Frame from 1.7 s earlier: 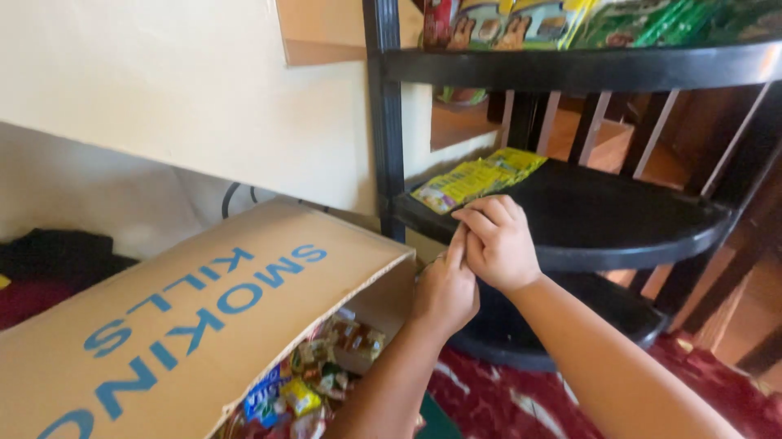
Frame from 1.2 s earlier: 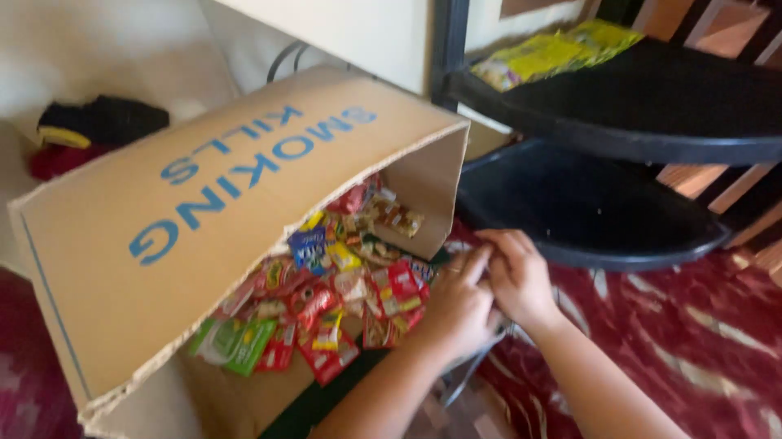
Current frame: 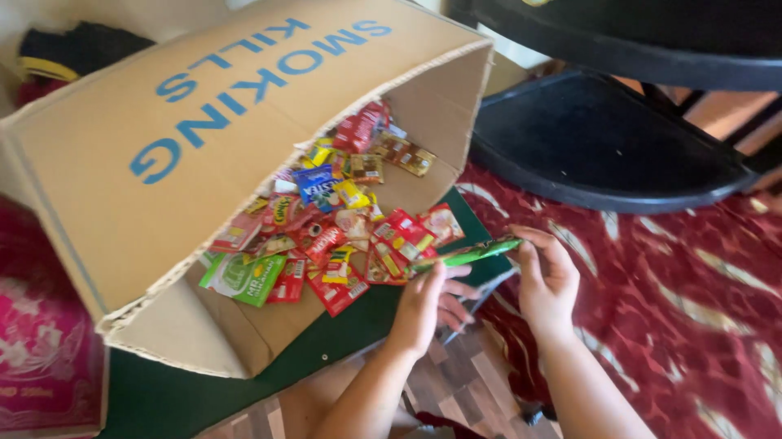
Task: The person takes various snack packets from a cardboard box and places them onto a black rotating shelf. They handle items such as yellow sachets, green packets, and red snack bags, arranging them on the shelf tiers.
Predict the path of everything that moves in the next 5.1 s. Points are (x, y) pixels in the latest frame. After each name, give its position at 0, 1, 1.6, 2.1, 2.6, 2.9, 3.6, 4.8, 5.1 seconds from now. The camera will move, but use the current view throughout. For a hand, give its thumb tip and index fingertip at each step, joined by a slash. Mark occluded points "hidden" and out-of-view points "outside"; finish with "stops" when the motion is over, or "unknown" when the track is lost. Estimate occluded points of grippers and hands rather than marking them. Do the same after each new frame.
green Presto biscuit packet: (464, 256) (556, 370) outside (582, 384) (581, 282) (585, 201) outside hidden hidden
left hand: (435, 263)/(466, 271) (488, 366)/(490, 349) outside (509, 346)/(512, 330) (497, 264)/(504, 270) (519, 177)/(522, 204) outside unknown
right hand: (525, 245)/(516, 233) (639, 356)/(660, 337) (647, 435)/(662, 389) (650, 412)/(638, 402) (650, 302)/(652, 301) (650, 205)/(633, 211) outside unknown

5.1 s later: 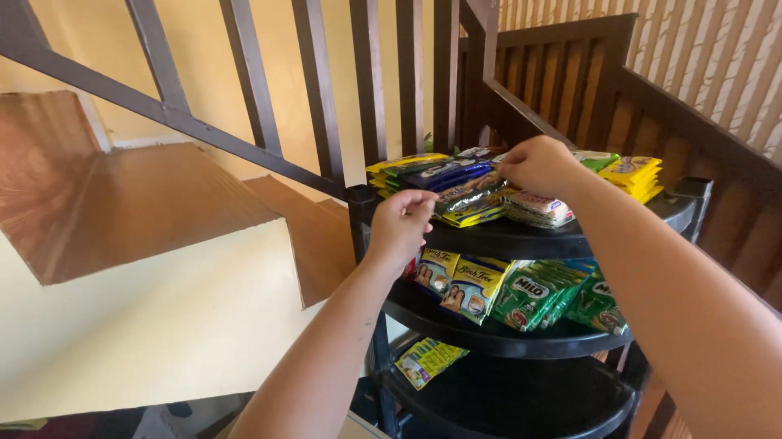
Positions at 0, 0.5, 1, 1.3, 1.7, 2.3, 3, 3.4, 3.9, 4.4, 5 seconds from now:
left hand: (434, 204)/(438, 200) (421, 230)/(417, 193) (442, 256)/(452, 199) (440, 260)/(447, 199) (441, 265)/(448, 207) (474, 304)/(471, 250) outside outside outside outside outside
right hand: (500, 171)/(504, 166) (510, 174)/(501, 171) (508, 191)/(483, 191) (493, 196)/(477, 192) (487, 206)/(482, 182) (524, 270)/(520, 243) outside outside outside outside outside

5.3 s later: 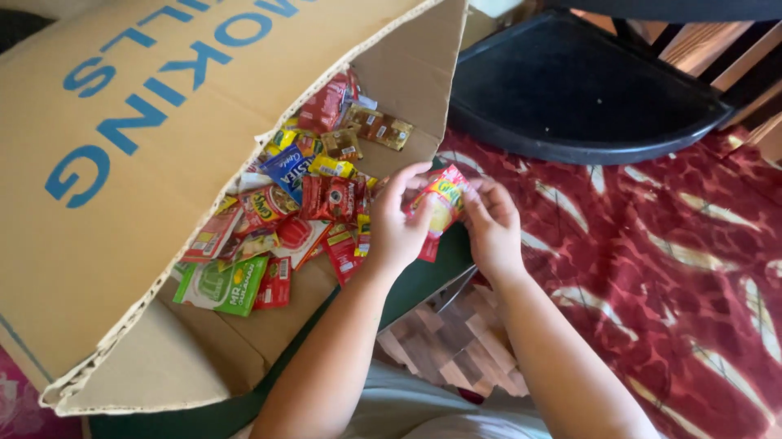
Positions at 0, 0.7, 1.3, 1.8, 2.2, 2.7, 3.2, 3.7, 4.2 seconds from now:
red and yellow Ginisa sachet: (442, 200) (438, 189) (450, 188) (450, 182) (452, 182) (467, 183) (567, 102) outside outside
left hand: (430, 196)/(426, 167) (440, 197)/(438, 189) (456, 213)/(459, 195) (454, 214)/(457, 200) (454, 217)/(450, 217) (457, 211)/(458, 207) (530, 132)/(524, 108) outside outside
right hand: (470, 192)/(466, 186) (459, 205)/(458, 196) (470, 199)/(470, 196) (468, 196)/(469, 184) (462, 200)/(467, 187) (478, 201)/(481, 181) (581, 140)/(585, 117) outside outside

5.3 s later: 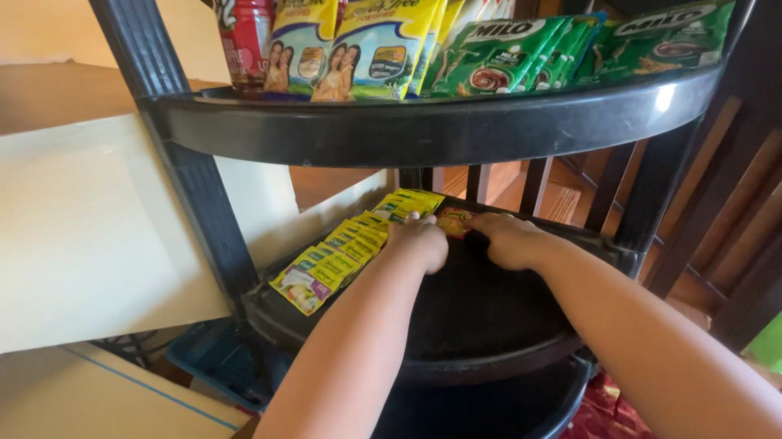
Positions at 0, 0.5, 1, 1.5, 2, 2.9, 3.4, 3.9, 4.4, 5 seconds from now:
left hand: (433, 246)/(437, 232) (432, 247)/(439, 229) (430, 253)/(438, 231) (427, 245)/(454, 197) (429, 248)/(452, 203) outside outside outside outside outside
right hand: (496, 248)/(467, 219) (495, 249)/(462, 222) (492, 249)/(463, 217) (498, 246)/(466, 217) (508, 281)/(476, 237) outside outside outside outside outside

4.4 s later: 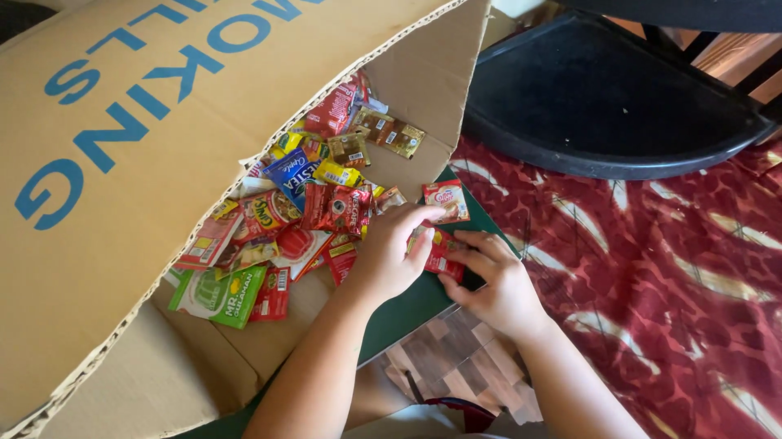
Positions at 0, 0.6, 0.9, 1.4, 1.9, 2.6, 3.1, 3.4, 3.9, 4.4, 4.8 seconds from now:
red Ginisa sachet with brown dish picture: (442, 255) (443, 221) (429, 209) (425, 217) (427, 224) (434, 213) (444, 212) (450, 213) (449, 216) (447, 221) (442, 221)
left hand: (430, 230)/(441, 211) (440, 219)/(424, 183) (419, 215)/(410, 198) (411, 212)/(417, 202) (407, 206)/(421, 204) (436, 239)/(436, 215) (435, 235)/(433, 231) (435, 234)/(434, 231) (421, 222)/(423, 225) (432, 229)/(435, 229) (422, 220)/(426, 227)
right hand: (445, 281)/(451, 254) (487, 210)/(478, 213) (470, 211)/(460, 216) (456, 227)/(452, 223) (456, 230)/(452, 227) (460, 230)/(452, 226) (474, 228)/(456, 232) (470, 230)/(454, 226) (463, 233)/(449, 223) (462, 233)/(447, 226) (460, 234)/(446, 228)

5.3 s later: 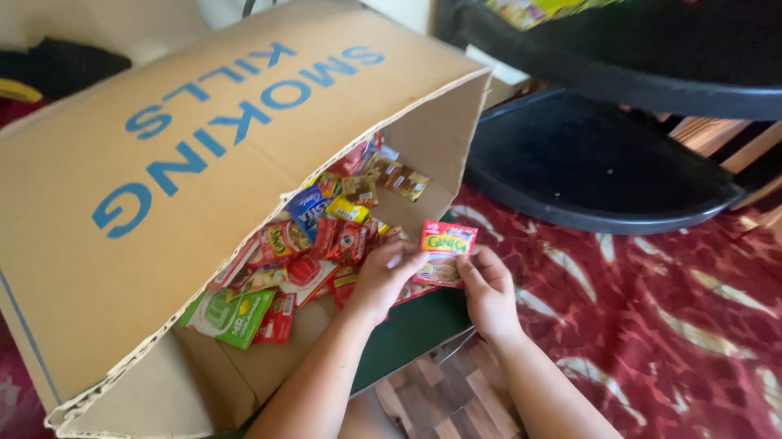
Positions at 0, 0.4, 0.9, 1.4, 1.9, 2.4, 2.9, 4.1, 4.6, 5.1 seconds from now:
red Ginisa sachet with brown dish picture: (445, 254) (504, 225) (691, 107) outside outside (660, 4) (650, 7) (651, 6) (655, 4) outside
left hand: (422, 256)/(427, 255) (478, 228)/(477, 225) (644, 116)/(646, 90) outside outside (631, 30)/(636, 24) (654, 35)/(635, 28) (657, 38)/(635, 29) (655, 40)/(649, 9) (678, 25)/(677, 15)
right hand: (463, 258)/(454, 253) (527, 235)/(519, 227) (718, 125)/(776, 67) (737, 4)/outside outside (680, 18)/(664, 8) (705, 7)/outside (706, 14)/outside (695, 15)/(686, 0) (687, 3)/outside

